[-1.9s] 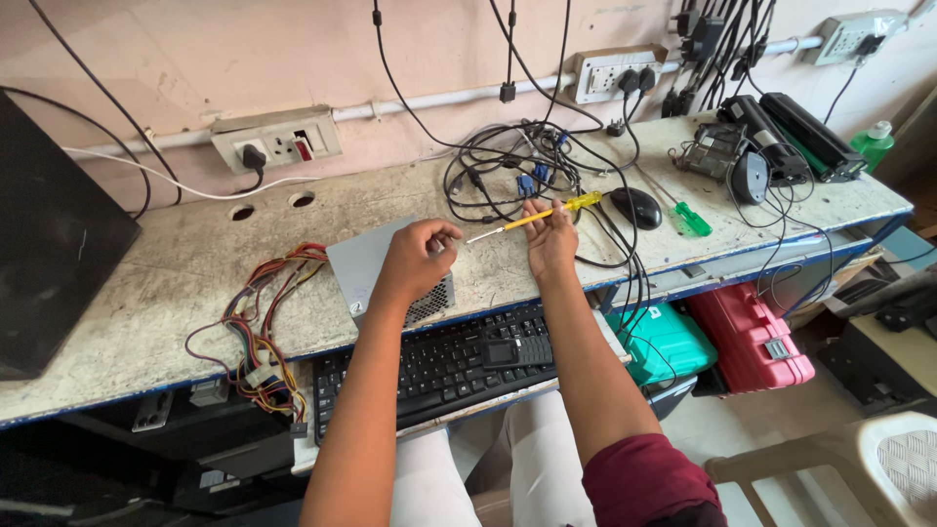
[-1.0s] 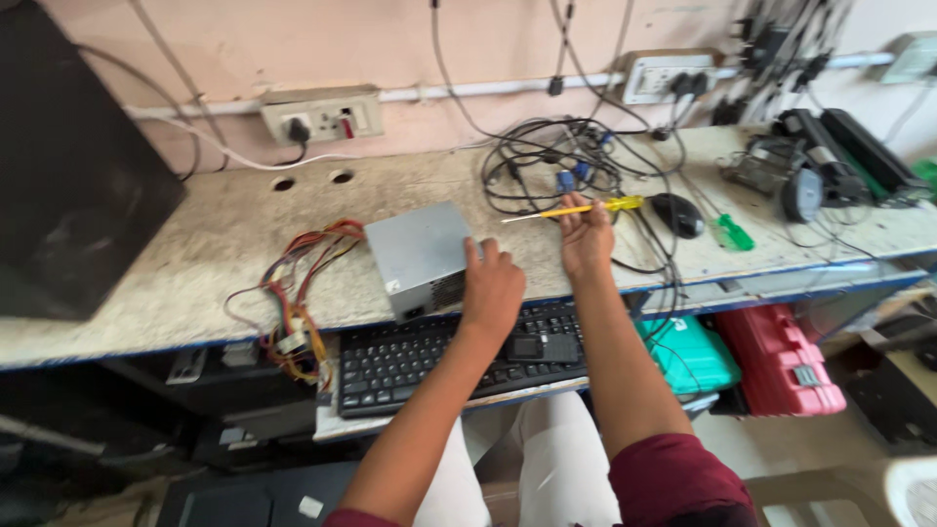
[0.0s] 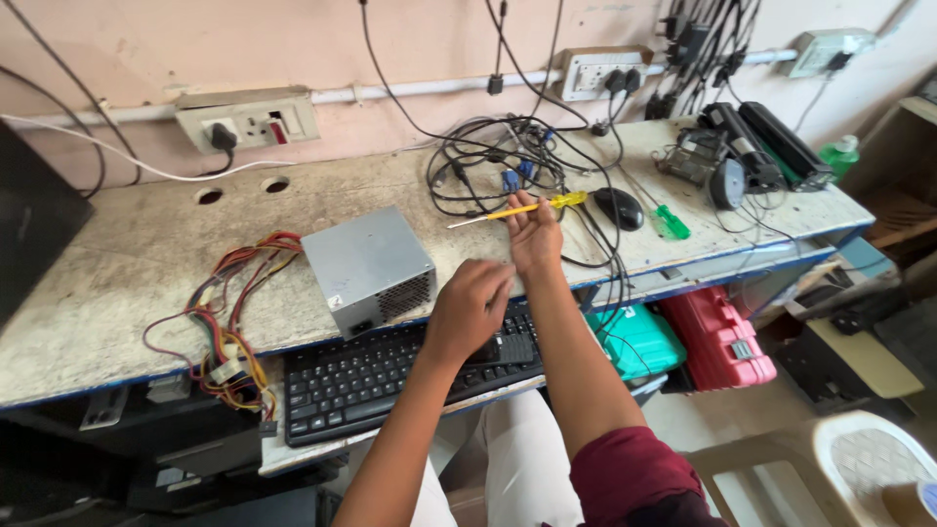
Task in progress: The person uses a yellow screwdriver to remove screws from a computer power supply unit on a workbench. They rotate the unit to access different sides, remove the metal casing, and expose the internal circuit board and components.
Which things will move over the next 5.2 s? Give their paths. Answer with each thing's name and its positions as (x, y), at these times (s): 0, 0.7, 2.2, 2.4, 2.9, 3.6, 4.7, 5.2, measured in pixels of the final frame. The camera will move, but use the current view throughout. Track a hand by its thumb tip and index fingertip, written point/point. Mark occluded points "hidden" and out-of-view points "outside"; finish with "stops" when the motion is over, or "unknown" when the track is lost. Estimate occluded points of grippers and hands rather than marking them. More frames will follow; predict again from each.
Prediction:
yellow screwdriver: (520, 209) (503, 188) (283, 156) (282, 147) (282, 148) (281, 153) (265, 162) (289, 163)
grey power supply unit with coloured wires: (369, 269) (357, 275) (294, 294) (289, 288) (287, 291) (295, 299) stops
left hand: (508, 286)/(509, 271) (355, 312)/(323, 260) (356, 303)/(318, 254) (357, 306)/(316, 255) (349, 302)/(314, 255) (317, 262)/(337, 277) (308, 267)/(336, 284) (307, 251)/(333, 231)
right hand: (549, 193)/(533, 186) (515, 175)/(503, 170) (277, 186)/(261, 171) (272, 172)/(283, 137) (305, 157)/(280, 179) (205, 18)/outside outside/(216, 48) outside/(287, 50)

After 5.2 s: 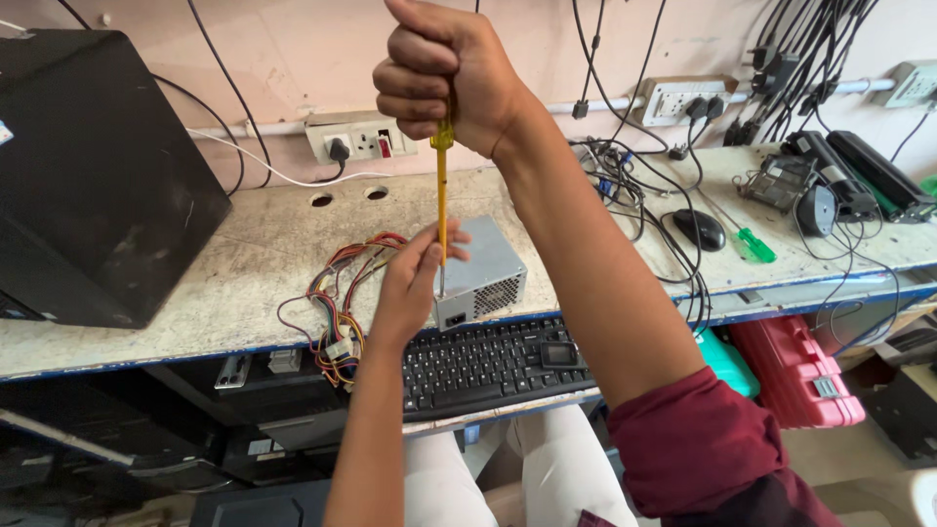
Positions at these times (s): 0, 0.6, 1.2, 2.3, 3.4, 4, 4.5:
yellow screwdriver: (442, 168) (436, 163) (434, 162) (434, 175) (428, 163) (411, 158) (433, 151)
left hand: (439, 247)/(456, 232) (454, 246)/(433, 243) (451, 246)/(442, 230) (455, 247)/(445, 237) (453, 245)/(446, 235) (457, 252)/(425, 246) (438, 307)/(436, 293)
right hand: outside/(467, 75) outside/(403, 47) (395, 5)/(406, 68) (397, 11)/(398, 58) (379, 84)/(426, 23) (393, 185)/(398, 167) (426, 211)/(427, 192)

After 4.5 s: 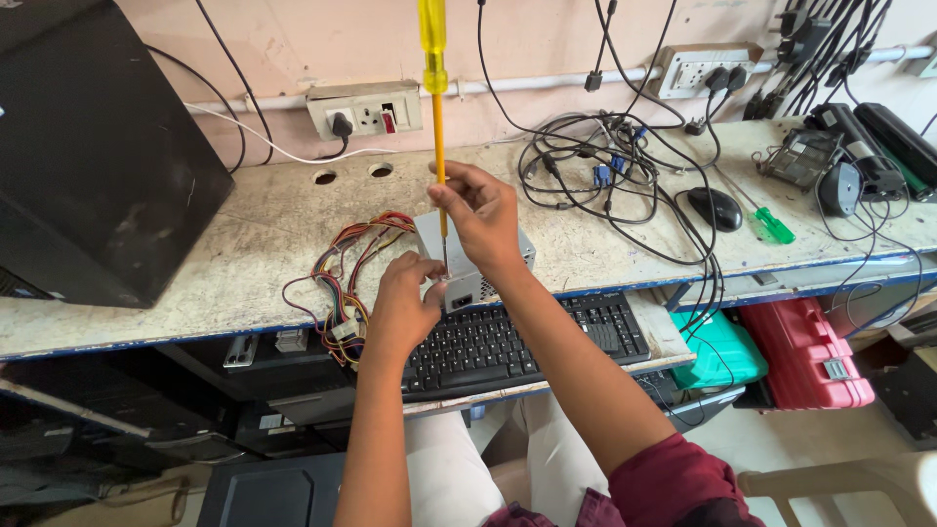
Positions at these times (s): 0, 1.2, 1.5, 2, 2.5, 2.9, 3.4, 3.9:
yellow screwdriver: (438, 124) (629, 189) (625, 191) (638, 183) (583, 101) (570, 100) (547, 99) (478, 100)
grey power supply unit with coloured wires: (466, 261) (466, 261) (466, 261) (466, 261) (489, 257) (481, 258) stops
left hand: (443, 288)/(441, 273) (578, 293)/(575, 286) (595, 260)/(591, 256) (459, 191)/(454, 177) (445, 227)/(449, 212) (443, 247)/(443, 213) (441, 242)/(447, 219) (440, 245)/(445, 222)
right hand: (431, 189)/(432, 168) (636, 204)/(622, 202) (633, 205)/(620, 204) (638, 199)/(630, 202) (583, 112)/(565, 109) (542, 136)/(533, 122) (527, 136)/(518, 122) (474, 146)/(464, 148)

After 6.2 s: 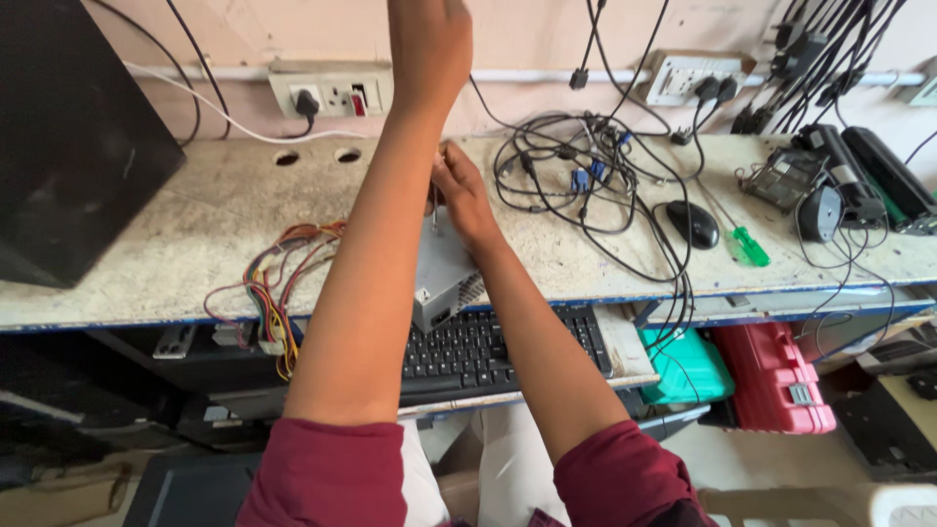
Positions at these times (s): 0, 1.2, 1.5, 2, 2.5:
yellow screwdriver: (438, 124) (434, 135) (441, 90) (435, 114) (438, 94)

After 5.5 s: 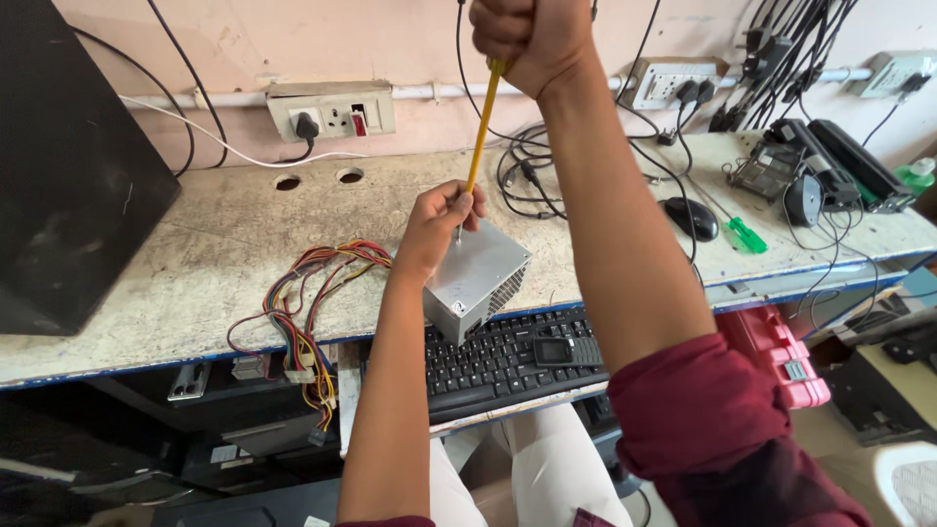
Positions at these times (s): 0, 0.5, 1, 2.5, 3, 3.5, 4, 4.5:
yellow screwdriver: (488, 105) (475, 119) (489, 99) (455, 106) (462, 112) (482, 106) (468, 106) (468, 106)
left hand: (471, 193)/(482, 201) (464, 188)/(474, 204) (467, 183)/(471, 212) (458, 188)/(461, 219) (450, 179)/(461, 217) (457, 185)/(467, 218) stops
right hand: outside/(537, 4) outside/(492, 10) unknown

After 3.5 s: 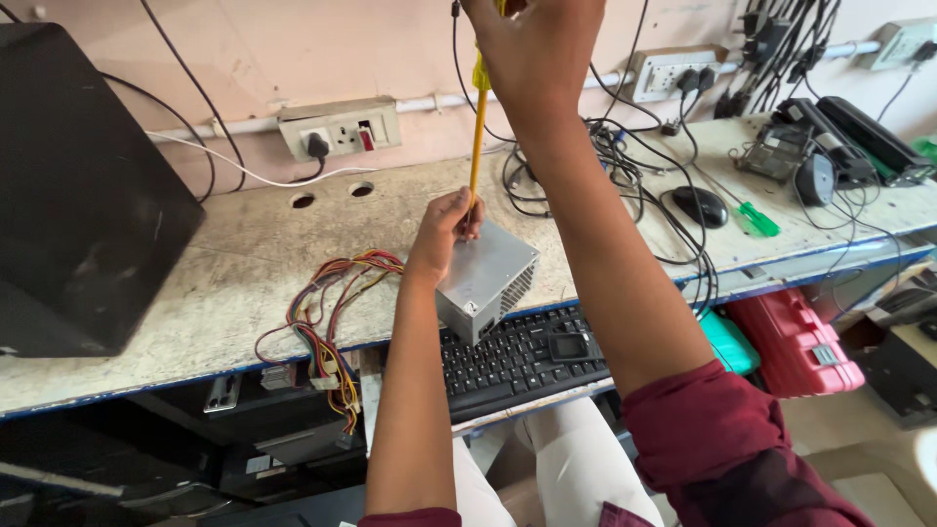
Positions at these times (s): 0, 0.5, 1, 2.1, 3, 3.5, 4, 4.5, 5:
yellow screwdriver: (480, 110) (468, 111) (468, 110) (463, 101) (475, 98) (496, 104) (518, 98) (583, 164) (596, 201)
left hand: (463, 187)/(475, 219) (461, 190)/(473, 218) (461, 188)/(473, 217) (456, 187)/(474, 210) (436, 176)/(474, 205) (432, 175)/(468, 203) (442, 179)/(468, 206) (452, 194)/(467, 209) (458, 215)/(452, 221)

